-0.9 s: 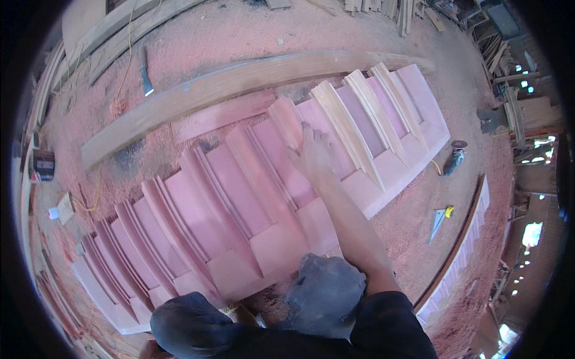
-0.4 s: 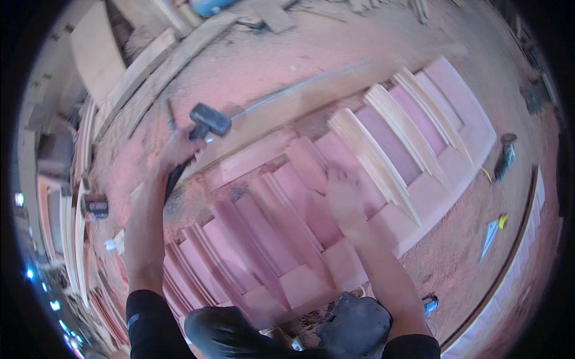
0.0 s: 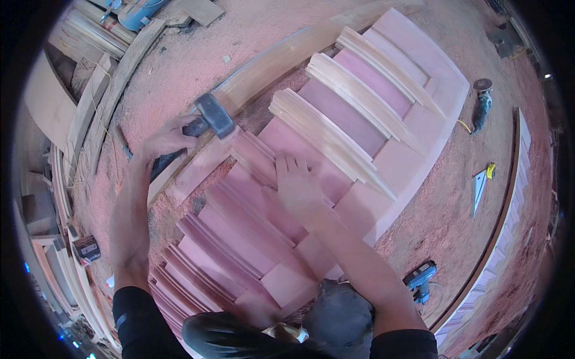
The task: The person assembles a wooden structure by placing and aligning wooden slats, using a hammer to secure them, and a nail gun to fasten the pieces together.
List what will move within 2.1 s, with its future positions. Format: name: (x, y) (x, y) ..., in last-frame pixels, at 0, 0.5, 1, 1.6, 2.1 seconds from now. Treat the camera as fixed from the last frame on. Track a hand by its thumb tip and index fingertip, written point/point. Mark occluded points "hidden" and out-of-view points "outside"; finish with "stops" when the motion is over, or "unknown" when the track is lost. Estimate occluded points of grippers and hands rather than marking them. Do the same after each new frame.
black rubber mallet: (196, 128) (180, 104) (243, 84) (211, 51) (266, 58)
left hand: (200, 140)/(209, 124) (180, 118)/(183, 101) (244, 97)/(248, 91) (209, 65)/(212, 55) (269, 70)/(268, 63)
right hand: (267, 190)/(282, 154) (300, 144)/(320, 120) (297, 144)/(315, 124) (337, 103)/(356, 90) (337, 103)/(357, 92)

